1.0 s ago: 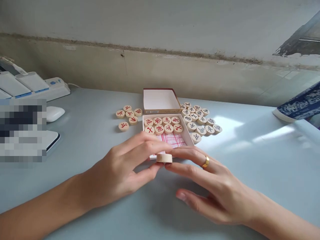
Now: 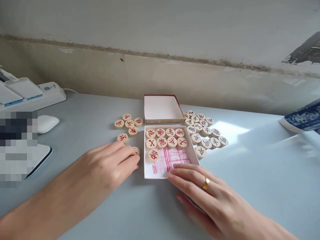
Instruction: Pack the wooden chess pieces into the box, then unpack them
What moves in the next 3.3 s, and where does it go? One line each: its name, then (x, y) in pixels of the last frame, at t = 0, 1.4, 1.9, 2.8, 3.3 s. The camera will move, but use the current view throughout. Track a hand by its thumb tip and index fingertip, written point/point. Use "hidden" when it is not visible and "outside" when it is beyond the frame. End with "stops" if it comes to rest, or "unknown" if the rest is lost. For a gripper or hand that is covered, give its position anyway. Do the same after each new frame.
round wooden chess piece with red character: (154, 155) (157, 166) (171, 180) (172, 199) (171, 205)
shallow white cardboard box: (170, 151) (169, 156) stops
right hand: (183, 191)/(168, 179) (182, 195)/(167, 183) (181, 204)/(167, 191) (190, 211)/(175, 211) (187, 226)/(177, 214)

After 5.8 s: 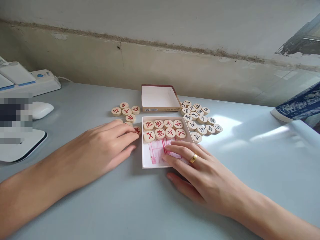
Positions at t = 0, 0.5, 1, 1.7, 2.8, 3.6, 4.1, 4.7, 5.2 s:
round wooden chess piece with red character: (137, 131) (136, 124) stops
round wooden chess piece with red character: (170, 133) (170, 133) (170, 135) (168, 150) (165, 165) (136, 145) (131, 133) stops
round wooden chess piece with red character: (181, 133) (181, 133) (181, 133) (181, 133) (181, 133) (181, 133) (181, 135) (181, 136) (166, 167)
left hand: (130, 145)/(137, 142) (137, 156)/(149, 155) (138, 158)/(151, 158) (136, 158)/(150, 159) (155, 167)/(155, 181) (125, 135)/(113, 148) (126, 141)/(130, 143) (150, 180)/(152, 161) (166, 179)/(154, 189)
right hand: (172, 170)/(164, 158) (163, 173)/(157, 153) (164, 171)/(161, 147) (167, 177)/(163, 159) (178, 195)/(154, 183) (169, 169)/(165, 149) (171, 168)/(170, 143) (178, 165)/(175, 146) (168, 211)/(162, 193)

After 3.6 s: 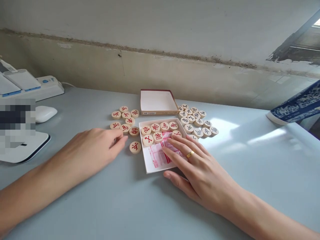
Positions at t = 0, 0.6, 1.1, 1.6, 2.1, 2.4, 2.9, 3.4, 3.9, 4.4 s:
round wooden chess piece with red character: (135, 147) (130, 136) stops
round wooden chess piece with red character: (177, 134) (177, 136) (177, 138) (162, 167) (126, 159) (123, 146) (123, 141) stops
round wooden chess piece with red character: (158, 137) (158, 137) (158, 137) (158, 137) (158, 137) (158, 137) (160, 136) (164, 145) (164, 150) (164, 156)
left hand: (125, 137)/(113, 150) (125, 143)/(129, 145) (147, 180)/(149, 162) (161, 178)/(150, 188) (128, 155)/(107, 166) (121, 141)/(102, 155) (137, 172)/(140, 172) (137, 166)/(140, 170) (142, 171)/(143, 178) (142, 172)/(142, 178)
right hand: (165, 170)/(162, 151) (167, 168)/(167, 145) (174, 166)/(171, 148) (163, 208)/(158, 192) (174, 175)/(162, 168) (161, 175)/(156, 154) (151, 183)/(147, 152) (160, 175)/(159, 154) (170, 168)/(166, 145) (164, 185)/(161, 169)

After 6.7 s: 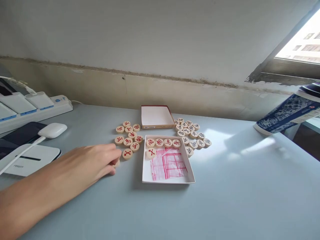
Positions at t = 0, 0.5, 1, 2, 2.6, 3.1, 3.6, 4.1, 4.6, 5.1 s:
round wooden chess piece with red character: (116, 161) (117, 155) (118, 150) stops
round wooden chess piece with red character: (159, 142) (159, 142) (159, 142) (160, 151) (169, 168) (170, 189) (162, 185) (166, 185) (171, 186) (170, 196)
left hand: (115, 160)/(112, 168) (132, 161)/(136, 159) (149, 198)/(153, 190) (146, 187)/(155, 189) (148, 176)/(150, 180) (167, 196)/(162, 203) (153, 191)/(158, 192) (154, 185)/(165, 180) (158, 186)/(170, 183) (159, 194)/(171, 189)

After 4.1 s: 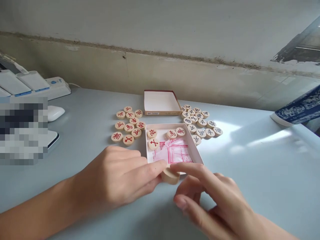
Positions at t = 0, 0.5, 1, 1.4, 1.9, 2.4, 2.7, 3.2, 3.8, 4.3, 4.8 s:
round wooden chess piece with red character: (170, 175) (178, 177) (175, 188) (178, 183) (163, 173) (107, 129) (110, 124) stops
round wooden chess piece with red character: (154, 144) (154, 144) (154, 144) (154, 144) (154, 144) (154, 144) (154, 144) (155, 138) (174, 155) (184, 160) (186, 165)
left hand: (157, 174)/(169, 170) (161, 175)/(175, 173) (162, 184)/(176, 180) (166, 185)/(174, 178) (154, 172)/(165, 175) (105, 128)/(104, 128) (112, 128)/(108, 129) (126, 149)/(113, 159) (136, 165)/(120, 172) (224, 166)/(196, 180) (168, 175)/(153, 186)
right hand: (180, 190)/(170, 177) (181, 184)/(178, 183) (179, 191)/(177, 185) (188, 185)/(182, 190) (183, 189)/(169, 177) (181, 161)/(176, 163) (180, 159)/(176, 162) (156, 140)/(154, 141) (177, 157)/(177, 162) (181, 162)/(177, 158) (183, 170)/(180, 166)

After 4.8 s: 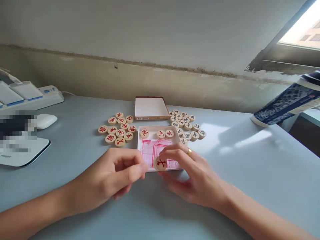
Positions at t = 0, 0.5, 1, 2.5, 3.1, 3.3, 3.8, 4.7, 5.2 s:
round wooden chess piece with red character: (161, 163) (149, 171) (155, 172) (105, 117) (107, 120) (107, 122) stops
round wooden chess piece with red character: (161, 134) (161, 134) (161, 134) (161, 134) (161, 134) (161, 134) (158, 133) (159, 139) (159, 142)
left hand: (147, 174)/(135, 184) (149, 180)/(150, 178) (149, 177)/(153, 173) (108, 116)/(103, 118) (108, 121)/(104, 121) (109, 120)/(106, 119) (139, 171)/(140, 167) (140, 171)/(144, 171) (140, 172)/(144, 171)
right hand: (163, 169)/(159, 166) (158, 183)/(150, 175) (164, 171)/(156, 171) (157, 166)/(155, 155) (151, 172)/(153, 150) (151, 168)/(153, 145) (153, 159)/(154, 140) (151, 164)/(154, 149) (151, 166)/(153, 151)

